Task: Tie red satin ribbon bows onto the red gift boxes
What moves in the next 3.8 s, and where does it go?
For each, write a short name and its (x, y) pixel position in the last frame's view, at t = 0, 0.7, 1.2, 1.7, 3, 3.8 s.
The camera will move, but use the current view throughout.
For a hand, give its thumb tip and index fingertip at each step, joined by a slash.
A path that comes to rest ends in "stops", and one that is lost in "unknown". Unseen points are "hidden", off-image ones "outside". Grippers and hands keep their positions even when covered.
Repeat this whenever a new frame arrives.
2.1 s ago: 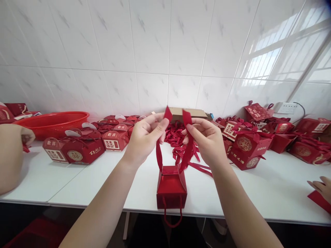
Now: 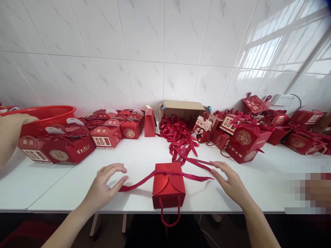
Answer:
small red gift box with cord handle: (169, 186) (169, 186) (165, 185) (169, 184) (176, 185) (176, 185)
red satin ribbon: (169, 173) (167, 174) (164, 175) (167, 173) (173, 175) (179, 167)
left hand: (127, 177)/(126, 175) (168, 185)/(170, 167) (160, 175)/(157, 161) (156, 175)/(153, 172) (155, 174)/(149, 183) (180, 166)/(179, 159)
right hand: (213, 170)/(208, 164) (176, 179)/(170, 169) (177, 174)/(181, 168) (179, 172)/(186, 181) (194, 168)/(198, 182) (195, 173)/(190, 166)

